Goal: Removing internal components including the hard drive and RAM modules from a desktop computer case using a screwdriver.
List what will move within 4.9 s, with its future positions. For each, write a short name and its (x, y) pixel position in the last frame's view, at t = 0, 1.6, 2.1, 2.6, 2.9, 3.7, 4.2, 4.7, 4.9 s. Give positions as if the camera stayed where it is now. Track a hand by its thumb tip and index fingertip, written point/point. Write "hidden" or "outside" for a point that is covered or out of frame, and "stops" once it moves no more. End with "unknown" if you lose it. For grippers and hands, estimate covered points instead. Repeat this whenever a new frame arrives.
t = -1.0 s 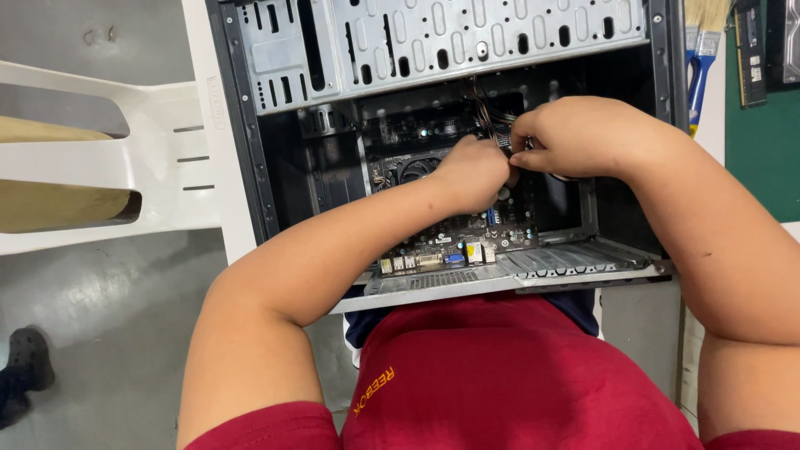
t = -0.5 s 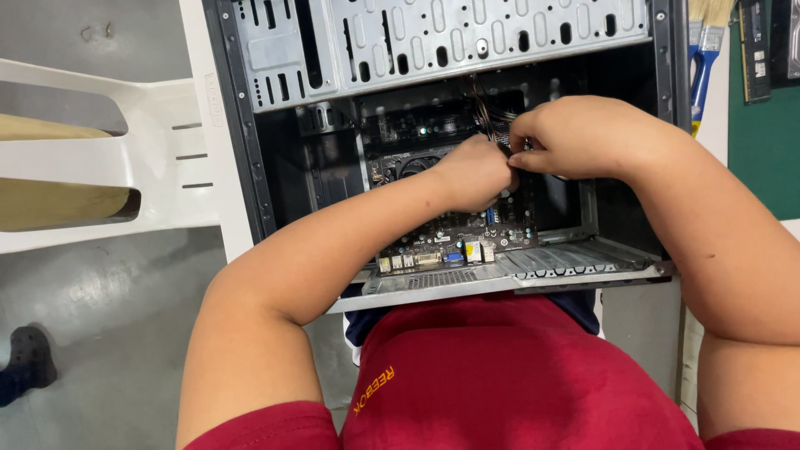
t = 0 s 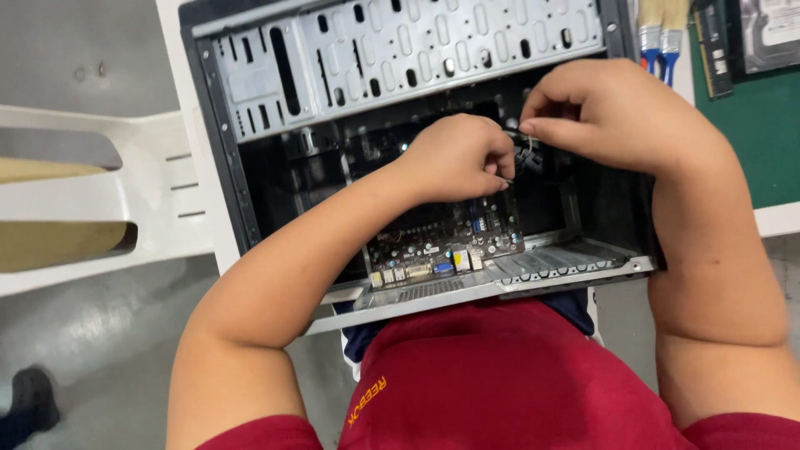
bundle of thin multicolored wires: (521, 143) (487, 156) stops
left hand: (497, 180)/(504, 181) (477, 78)/(456, 19) (476, 79)/(455, 20) (461, 100)/(429, 118) (353, 193)/(346, 186) (355, 188)/(356, 191) (355, 203)/(356, 185) (367, 213)/(356, 198) (371, 208)/(364, 193)

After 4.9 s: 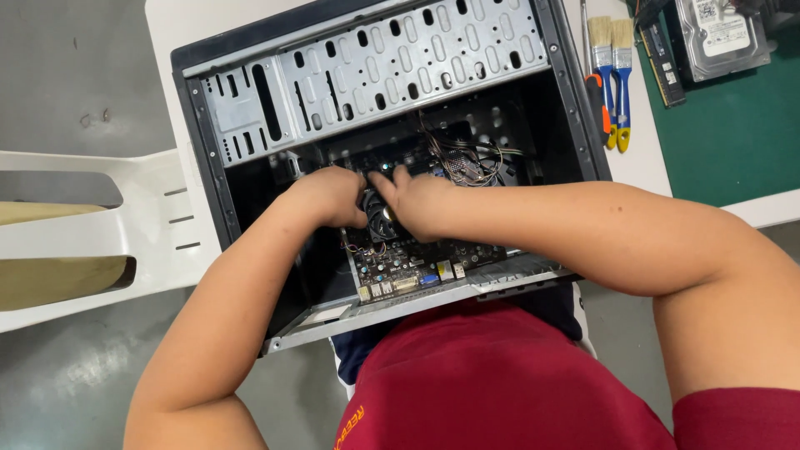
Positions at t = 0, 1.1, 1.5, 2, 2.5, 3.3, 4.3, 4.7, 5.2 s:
left hand: (362, 218)/(355, 205) (354, 190)/(356, 192) (353, 211)/(349, 210) (360, 225)/(349, 215) (360, 228)/(356, 210) (361, 229)/(350, 203) (365, 228)/(351, 225) (358, 223)/(350, 225) (357, 224)/(355, 224)
right hand: (421, 228)/(382, 174) (432, 234)/(387, 175) (424, 210)/(433, 205) (423, 201)/(434, 204) (433, 219)/(434, 202) (430, 211)/(431, 200) (429, 215)/(430, 204) stops

